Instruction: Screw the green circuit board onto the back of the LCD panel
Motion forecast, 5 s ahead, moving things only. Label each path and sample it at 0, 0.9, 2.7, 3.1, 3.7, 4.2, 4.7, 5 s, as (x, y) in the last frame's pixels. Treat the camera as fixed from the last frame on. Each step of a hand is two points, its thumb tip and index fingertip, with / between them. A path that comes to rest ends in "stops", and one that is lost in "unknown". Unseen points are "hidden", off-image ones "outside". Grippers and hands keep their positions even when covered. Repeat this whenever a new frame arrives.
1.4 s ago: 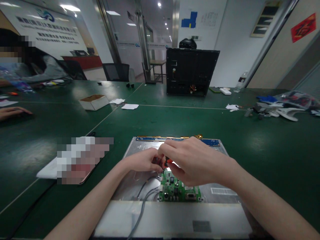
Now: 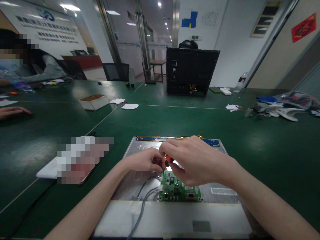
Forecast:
right hand: (172, 164)/(166, 160) (165, 164)/(168, 158) (165, 162)/(166, 159) (172, 167)/(166, 165) (169, 168)/(165, 164) (165, 163)/(168, 160) (173, 167)/(167, 165) (165, 162)/(166, 159)

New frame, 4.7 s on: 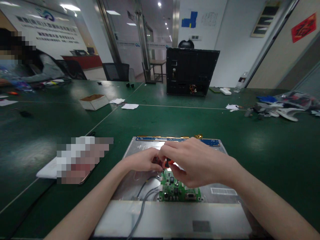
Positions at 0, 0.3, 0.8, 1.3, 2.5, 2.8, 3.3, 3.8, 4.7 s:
right hand: (173, 167)/(166, 165) (165, 162)/(166, 159) (172, 166)/(165, 164) (168, 164)/(166, 160) (166, 161)/(167, 158) (170, 164)/(167, 159) (165, 159)/(167, 157) (172, 162)/(166, 159) (169, 160)/(167, 158)

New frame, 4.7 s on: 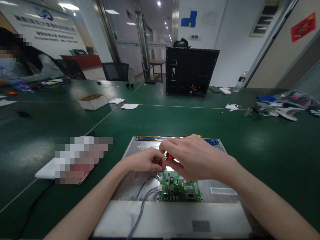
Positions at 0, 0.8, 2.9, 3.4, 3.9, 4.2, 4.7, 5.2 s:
orange and black screwdriver: (169, 157) (167, 159) (169, 158) (167, 159) (165, 165) (167, 160) stops
right hand: (169, 160)/(167, 157) (171, 162)/(167, 160) (163, 160)/(165, 155) (162, 161)/(162, 157) (159, 172)/(159, 163) (161, 163)/(161, 159) (162, 166)/(163, 159) (165, 166)/(163, 160)

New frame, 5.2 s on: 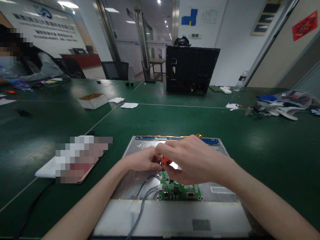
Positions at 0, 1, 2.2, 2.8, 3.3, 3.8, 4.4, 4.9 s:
right hand: (165, 165)/(163, 160) (164, 160)/(164, 157) (161, 165)/(164, 159) (165, 163)/(161, 158) (165, 162)/(161, 157) (161, 160)/(165, 157) (167, 157)/(165, 157) (167, 158)/(164, 156)

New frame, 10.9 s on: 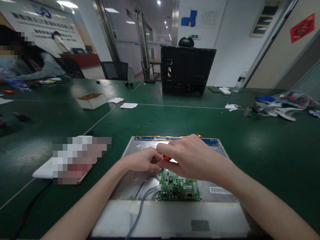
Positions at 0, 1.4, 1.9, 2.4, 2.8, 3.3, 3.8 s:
right hand: (160, 160)/(164, 158) (159, 165)/(163, 157) (166, 167)/(162, 163) (159, 159)/(166, 156) (163, 163)/(161, 159) (162, 160)/(163, 159) (160, 163)/(164, 157)

